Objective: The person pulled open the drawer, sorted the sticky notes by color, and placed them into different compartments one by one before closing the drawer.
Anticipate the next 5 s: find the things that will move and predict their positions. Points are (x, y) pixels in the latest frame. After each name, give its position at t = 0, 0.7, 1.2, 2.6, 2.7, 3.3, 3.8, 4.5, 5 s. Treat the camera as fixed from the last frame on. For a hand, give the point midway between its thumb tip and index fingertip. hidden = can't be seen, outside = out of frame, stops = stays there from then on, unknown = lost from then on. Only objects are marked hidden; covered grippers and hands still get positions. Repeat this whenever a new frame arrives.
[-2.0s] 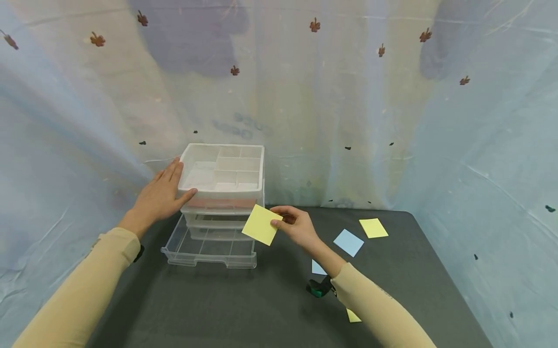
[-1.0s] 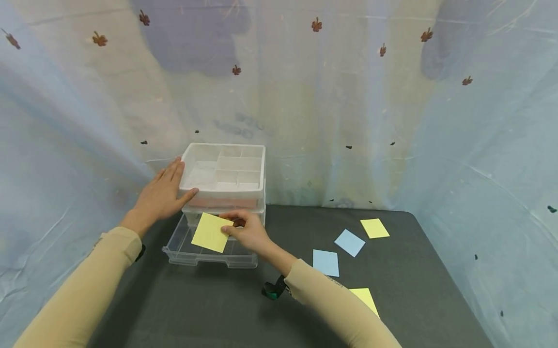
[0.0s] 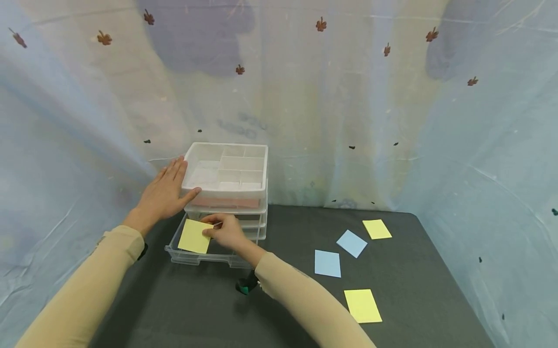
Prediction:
right hand: (196, 228) (192, 234) (195, 235) (223, 225) (234, 224) (301, 237) (349, 262) (359, 291) (358, 296)

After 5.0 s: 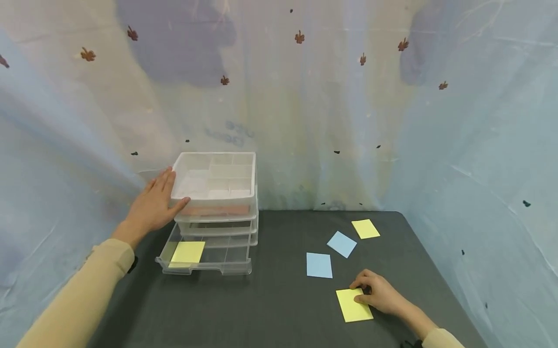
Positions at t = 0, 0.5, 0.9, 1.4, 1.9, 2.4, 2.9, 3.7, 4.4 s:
yellow sticky note: (354, 304) (354, 305) (354, 304) (353, 302) (345, 290) (321, 275) (301, 262) (270, 246) (243, 230)
right hand: (349, 295) (350, 297) (350, 295) (352, 290) (347, 278) (324, 264) (305, 251) (274, 235) (248, 222)

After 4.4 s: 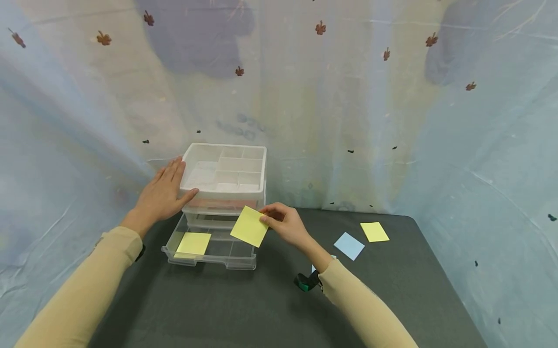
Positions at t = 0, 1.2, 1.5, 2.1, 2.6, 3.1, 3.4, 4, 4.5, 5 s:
yellow sticky note: (250, 226) (216, 242) (218, 246) stops
right hand: (255, 217) (215, 231) (214, 237) (217, 236) (218, 235) (217, 234) (217, 233) (234, 221) (273, 215) (317, 214)

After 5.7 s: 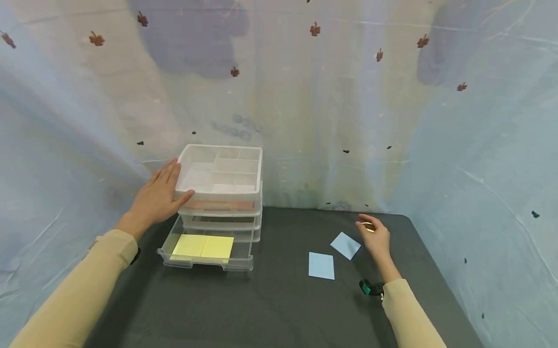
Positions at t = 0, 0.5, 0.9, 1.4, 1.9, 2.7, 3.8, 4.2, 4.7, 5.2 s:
yellow sticky note: (369, 227) (369, 227) (370, 231) (371, 230) (372, 230) (373, 230) (353, 215) (338, 210) (314, 213) (293, 211)
right hand: (356, 220) (366, 231) (370, 236) (375, 234) (376, 236) (382, 233) (362, 217) (346, 212) (321, 212) (298, 210)

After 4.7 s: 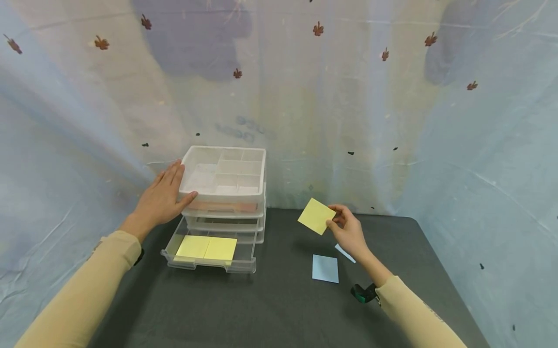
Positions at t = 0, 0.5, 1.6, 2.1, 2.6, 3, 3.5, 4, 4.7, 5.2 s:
yellow sticky note: (316, 217) (294, 215) (251, 222) (236, 235) (230, 247) (228, 250) (230, 250) (237, 248) stops
right hand: (325, 215) (301, 213) (259, 218) (243, 231) (234, 240) (233, 246) (233, 244) (236, 237) stops

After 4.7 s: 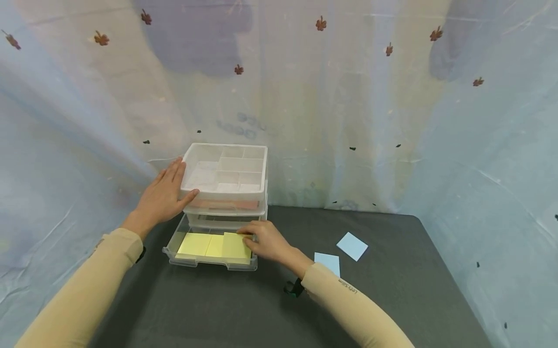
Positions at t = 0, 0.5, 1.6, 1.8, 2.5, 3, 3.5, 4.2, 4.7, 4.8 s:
right hand: (236, 237) (236, 235) (236, 235) (235, 236) (223, 250) (201, 274) (199, 275) (202, 266) stops

